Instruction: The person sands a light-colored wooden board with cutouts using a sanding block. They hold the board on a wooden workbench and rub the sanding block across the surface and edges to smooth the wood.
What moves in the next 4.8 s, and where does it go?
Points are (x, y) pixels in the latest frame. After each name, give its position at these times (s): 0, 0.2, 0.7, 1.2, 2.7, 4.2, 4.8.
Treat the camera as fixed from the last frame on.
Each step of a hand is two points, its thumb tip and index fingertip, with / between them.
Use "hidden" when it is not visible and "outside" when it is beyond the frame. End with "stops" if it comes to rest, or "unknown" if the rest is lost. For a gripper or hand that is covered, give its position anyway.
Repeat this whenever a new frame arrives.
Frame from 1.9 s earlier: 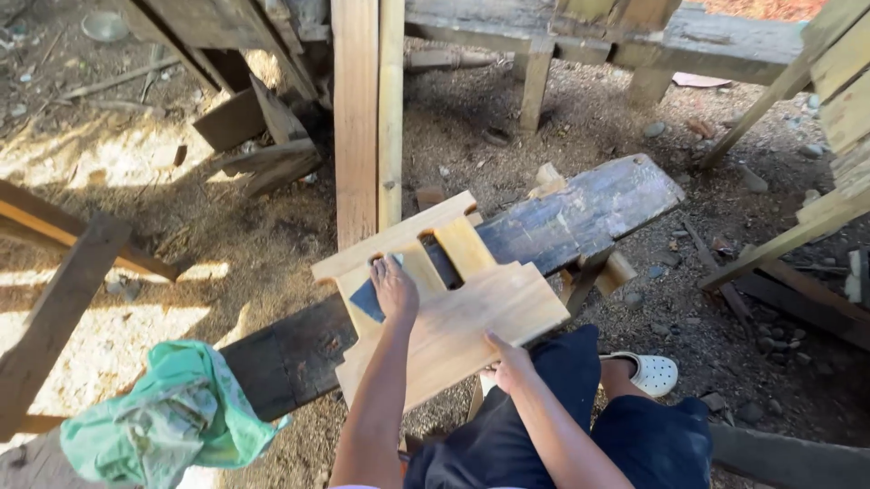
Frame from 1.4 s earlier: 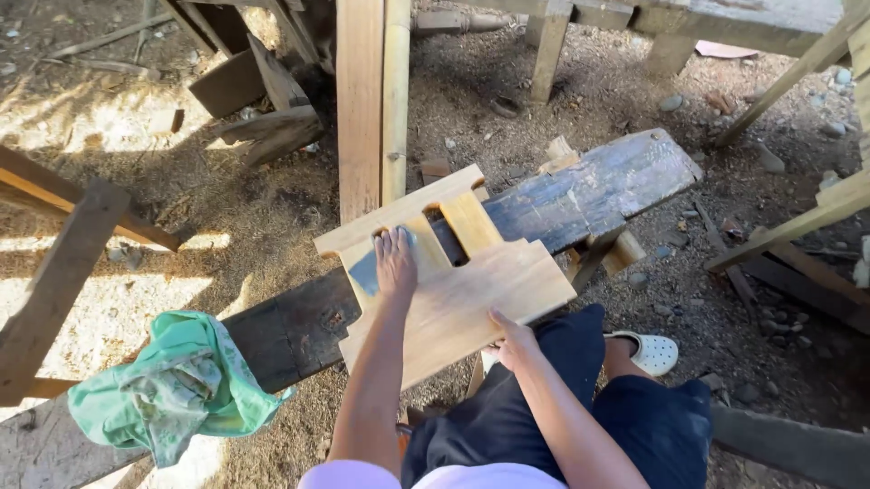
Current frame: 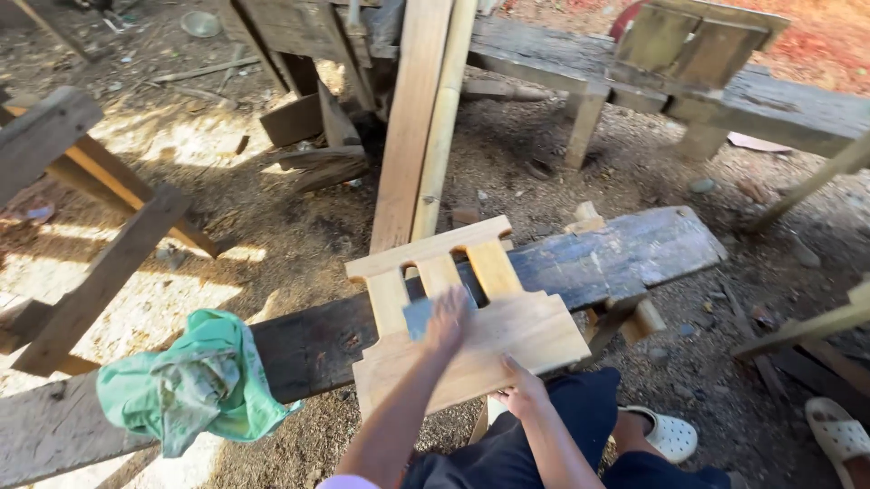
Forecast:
blue-gray sandpaper block: (435, 312) (431, 324) (427, 327) (432, 329) (391, 281) (425, 294) (412, 249)
left hand: (453, 309)/(459, 283) (455, 323)/(462, 301) (448, 326)/(461, 300) (453, 323)/(462, 299) (423, 275)/(429, 257) (448, 302)/(456, 281) (435, 273)/(445, 256)

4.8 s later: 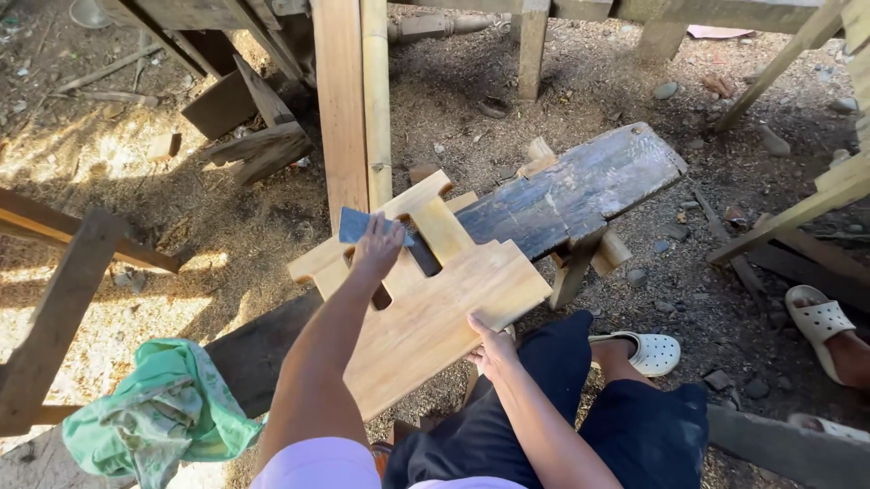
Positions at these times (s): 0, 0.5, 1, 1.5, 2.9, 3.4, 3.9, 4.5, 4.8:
blue-gray sandpaper block: (367, 228) (362, 249) (376, 258) (394, 295) (393, 305) (380, 276) (376, 271) (362, 270) (378, 325)
left hand: (397, 247)/(404, 228) (389, 256)/(395, 230) (405, 261)/(415, 238) (423, 289)/(429, 268) (422, 296)/(428, 276) (403, 275)/(407, 255) (399, 278)/(411, 252) (390, 266)/(389, 243) (407, 312)/(401, 284)
right hand: (472, 314)/(477, 316) (472, 312)/(475, 315) (476, 306)/(482, 312) (497, 294)/(494, 298) (488, 297)/(488, 298) (490, 300)/(488, 299) (494, 304)/(496, 304) stops

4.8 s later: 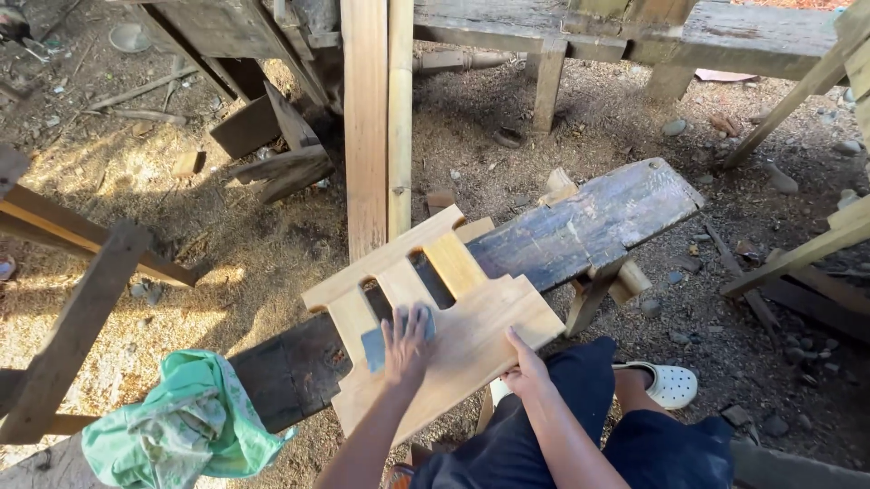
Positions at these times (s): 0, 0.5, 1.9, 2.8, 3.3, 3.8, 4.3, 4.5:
light wooden board with cutouts: (432, 323) (433, 317) (394, 350) (393, 344) stops
blue-gray sandpaper block: (393, 341) (381, 333) (405, 324) (406, 335) (401, 331) (403, 328) (391, 293) (402, 324)
left hand: (423, 330)/(419, 301) (406, 320)/(404, 292) (428, 317)/(431, 290) (431, 330)/(434, 302) (426, 327)/(423, 296) (426, 319)/(424, 289) (416, 284)/(416, 261) (432, 317)/(431, 289)

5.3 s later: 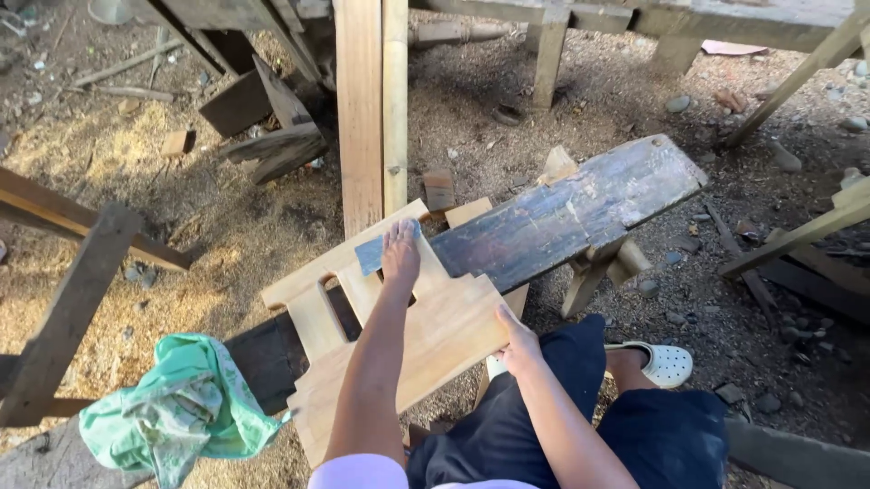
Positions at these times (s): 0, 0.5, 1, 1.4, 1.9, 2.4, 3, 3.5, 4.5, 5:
blue-gray sandpaper block: (383, 249) (395, 252) (398, 265) (412, 304) (399, 310) (400, 310) (409, 275) (402, 278) (406, 266) (398, 304)
left hand: (415, 246)/(418, 223) (419, 251)/(425, 229) (422, 263)/(428, 240) (436, 304)/(442, 279) (426, 298)/(421, 272) (428, 304)/(424, 276) (432, 280)/(440, 254) (418, 281)/(435, 258) (426, 276)/(436, 251) (419, 301)/(424, 271)

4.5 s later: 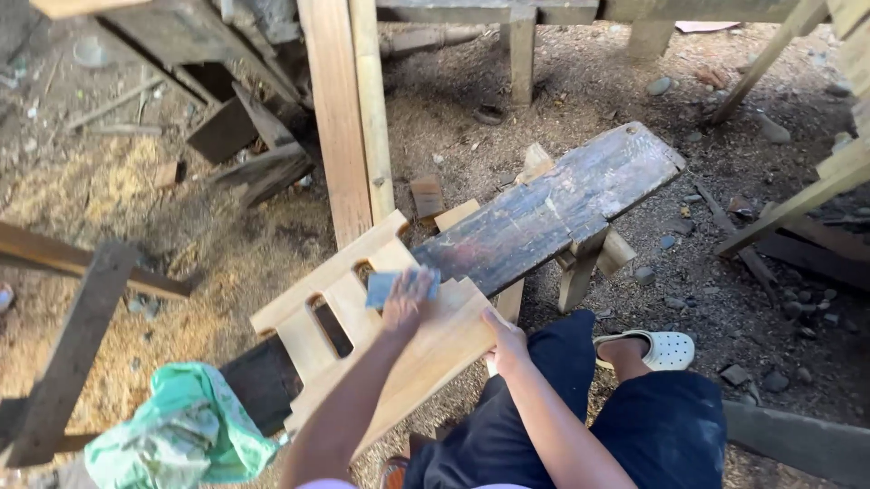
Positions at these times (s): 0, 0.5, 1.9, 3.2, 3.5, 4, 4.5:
light wooden board with cutouts: (381, 344) (381, 355) (377, 349) (384, 275) (383, 292) (371, 278) (373, 283)
blue-gray sandpaper block: (398, 288) (394, 326) (320, 365) (248, 389) (276, 340) (257, 329) (305, 300)
left hand: (419, 296)/(426, 270) (414, 321)/(416, 292) (311, 341)/(323, 353) (252, 391)/(222, 367) (315, 311)/(291, 267) (302, 294)/(276, 258) (358, 270)/(336, 229)
right hand: (488, 313)/(485, 314) (488, 315)/(486, 316) (467, 310)/(469, 302) (440, 205)/(431, 178) (446, 220)/(443, 200) (429, 204)/(415, 179) (410, 242)/(395, 197)

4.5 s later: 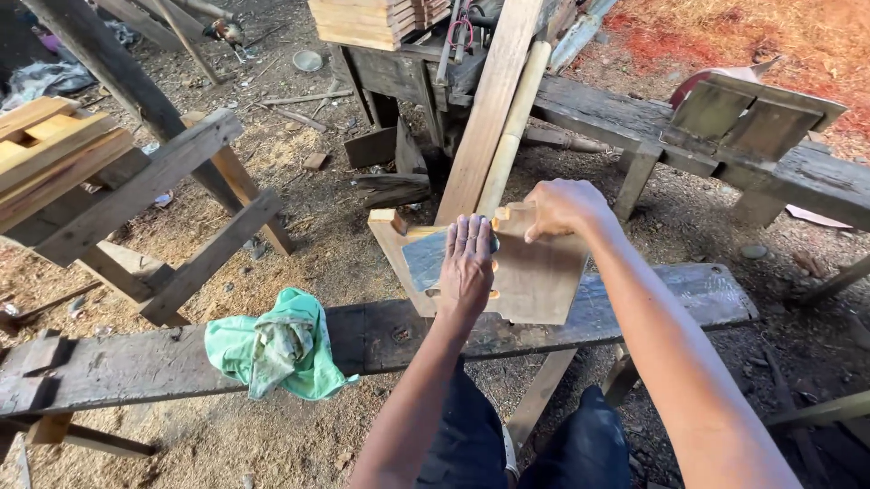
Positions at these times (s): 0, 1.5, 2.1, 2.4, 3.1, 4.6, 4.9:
blue-gray sandpaper block: (436, 255) (390, 258) (423, 248) (398, 249) (399, 256) (430, 247) (448, 260)
left hand: (480, 252)/(480, 218) (425, 235)/(423, 222) (434, 258)/(446, 220) (416, 255)/(419, 216) (415, 249)/(421, 217) (427, 258)/(436, 214) (440, 279)/(454, 226)

